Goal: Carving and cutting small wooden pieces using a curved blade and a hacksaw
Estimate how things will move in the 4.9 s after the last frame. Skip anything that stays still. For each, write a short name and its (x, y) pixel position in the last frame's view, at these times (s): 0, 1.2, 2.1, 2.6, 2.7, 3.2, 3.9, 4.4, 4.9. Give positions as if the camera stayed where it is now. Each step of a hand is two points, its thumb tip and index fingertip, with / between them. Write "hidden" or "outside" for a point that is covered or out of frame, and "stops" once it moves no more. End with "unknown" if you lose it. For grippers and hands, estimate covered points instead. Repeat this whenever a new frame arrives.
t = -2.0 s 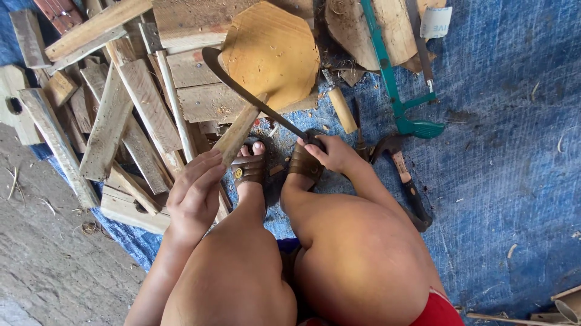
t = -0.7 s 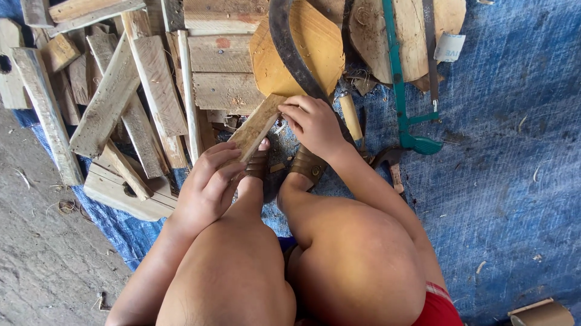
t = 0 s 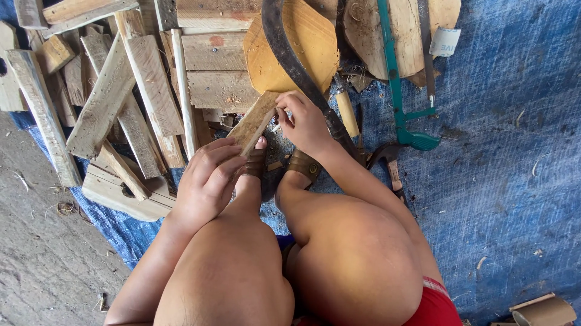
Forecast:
tapered wooden piece: (251, 126) (255, 126) (251, 126) (251, 128) (248, 130) (246, 132) (253, 134) (230, 127) (244, 124)
left hand: (245, 165)/(247, 157) (253, 171)/(255, 163) (243, 167)/(247, 164) (238, 164)/(242, 160) (232, 164)/(235, 158) (230, 164)/(233, 159) (248, 171)/(251, 167) (217, 166)/(218, 161) (238, 156)/(230, 152)
right hand: (280, 108)/(281, 111) (277, 108)/(284, 116) (278, 105)/(285, 110) (276, 107)/(286, 121) (278, 108)/(289, 125) (277, 114)/(280, 115) (276, 116)/(281, 123) (293, 118)/(293, 117) (319, 137)/(328, 132)

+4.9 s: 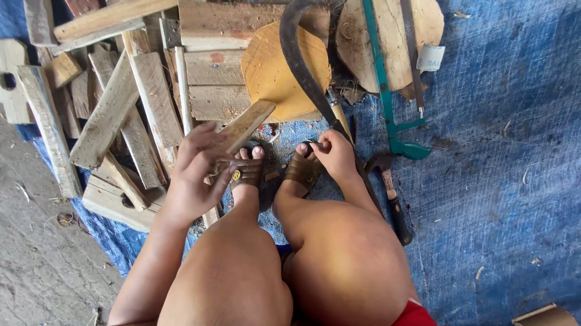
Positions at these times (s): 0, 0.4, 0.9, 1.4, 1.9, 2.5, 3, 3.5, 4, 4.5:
tapered wooden piece: (241, 130) (240, 141) (239, 115) (252, 117) (256, 111) (263, 111) (267, 109) (272, 106) stops
curved billhook blade: (322, 103) (347, 137) (345, 159) (313, 163) (310, 119) (335, 98) (339, 93) (349, 92) (340, 97) (351, 95)
left hand: (235, 160)/(227, 157) (219, 154)/(184, 100) (230, 136)/(210, 113) (240, 142)/(172, 103) (247, 138)/(178, 100) (255, 141)/(208, 108) (257, 139)/(229, 108) (255, 138)/(237, 108) (256, 137)/(248, 112) (243, 141)/(261, 117)
right hand: (313, 145)/(322, 141) (326, 141)/(343, 128) (323, 131)/(334, 135) (305, 145)/(314, 143) (301, 147)/(307, 148) (315, 134)/(322, 135) (318, 133)/(323, 135) (313, 131)/(315, 132) (307, 131)/(312, 130) (315, 128)/(318, 132)

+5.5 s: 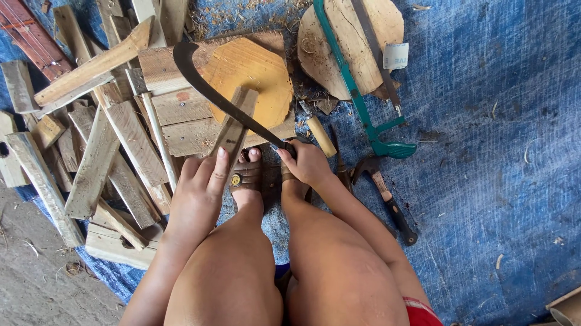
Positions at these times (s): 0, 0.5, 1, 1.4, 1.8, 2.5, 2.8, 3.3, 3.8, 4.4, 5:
tapered wooden piece: (231, 132) (231, 140) (230, 139) (217, 154) (221, 149) (215, 145) stops
curved billhook blade: (268, 135) (273, 136) (263, 142) (252, 164) (246, 166) (258, 147) (248, 154) (241, 163) (242, 166) (241, 158) (250, 147)
left hand: (209, 177)/(224, 148) (202, 181)/(211, 148) (201, 187)/(205, 149) (219, 171)/(187, 150) (203, 171)/(180, 155) (211, 168)/(182, 163) stops
right hand: (282, 150)/(288, 146) (284, 155)/(292, 153) (279, 160)/(286, 155) (280, 177)/(286, 178) (274, 178)/(282, 182) (278, 164)/(282, 168) (270, 170)/(275, 168) (271, 176)/(272, 175) (274, 177)/(278, 181) (268, 173)/(271, 170) (272, 163)/(279, 164)

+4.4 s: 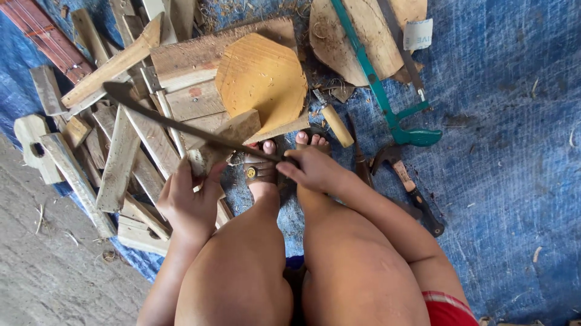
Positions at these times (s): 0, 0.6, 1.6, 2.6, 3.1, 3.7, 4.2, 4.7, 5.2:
tapered wooden piece: (223, 139) (224, 141) (225, 141) (223, 142) (242, 159) (250, 158) (249, 156) (237, 152) (240, 142)
curved billhook blade: (251, 151) (260, 141) (275, 146) (295, 113) (258, 105) stops
left hand: (222, 164)/(193, 159) (222, 163)/(192, 156) (219, 164)/(188, 154) (199, 163)/(181, 152) (227, 169)/(221, 157) (234, 170)/(231, 161) (238, 170)/(230, 157) (235, 166)/(222, 152) (232, 166)/(220, 151)
right hand: (279, 166)/(283, 162) (283, 156)/(291, 156) (295, 158)/(304, 173) (310, 137)/(328, 129) (265, 159)/(259, 149) (270, 149)/(271, 150) (268, 144)/(271, 147) (260, 133)/(265, 141) (255, 140)/(252, 136)

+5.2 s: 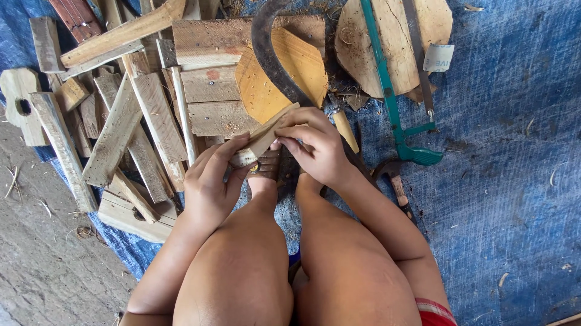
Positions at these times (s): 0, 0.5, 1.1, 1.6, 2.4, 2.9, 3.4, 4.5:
left hand: (252, 159)/(243, 142) (253, 162)/(248, 145) (253, 157)/(245, 141) (254, 159)/(251, 142) (258, 159)/(254, 142) (260, 162)/(245, 142) (264, 168)/(251, 148) (262, 172)/(252, 151)
right hand: (279, 136)/(277, 132) (286, 124)/(288, 127) (278, 142)/(274, 136) (279, 144)/(276, 138) (280, 143)/(280, 145) (267, 165)/(270, 150) (278, 151)/(277, 153) (279, 151)/(281, 162)

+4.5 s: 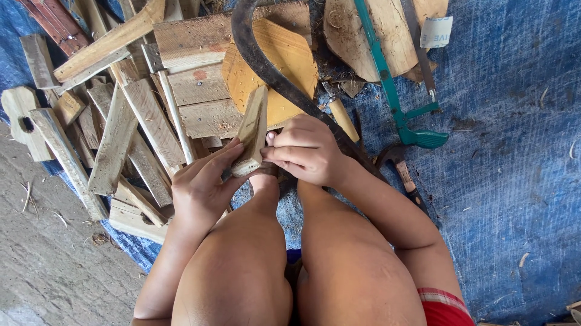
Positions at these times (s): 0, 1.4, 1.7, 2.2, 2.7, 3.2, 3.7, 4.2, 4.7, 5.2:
tapered wooden piece: (251, 131) (251, 133) (248, 132) (202, 114) (198, 121) (206, 119) (211, 110) (216, 119) stops
curved billhook blade: (305, 103) (305, 103) (305, 103) (306, 104) (305, 108) (283, 127) (259, 149) (255, 155) (249, 158) (248, 157)
left hand: (251, 170)/(238, 150) (251, 172)/(240, 152) (249, 168)/(236, 149) (178, 140)/(155, 129) (179, 155)/(142, 125) (204, 149)/(167, 154) (203, 145)/(177, 152) (206, 153)/(178, 148) (203, 158)/(178, 159) (203, 155)/(177, 158)
right hand: (262, 148)/(266, 160) (269, 131)/(267, 132) (292, 112)/(300, 109) (317, 126)/(329, 105) (311, 123)/(323, 119) (305, 144)/(311, 159) (290, 159)/(298, 167) (286, 166)/(296, 175) (282, 166)/(295, 177) (279, 164)/(295, 173)

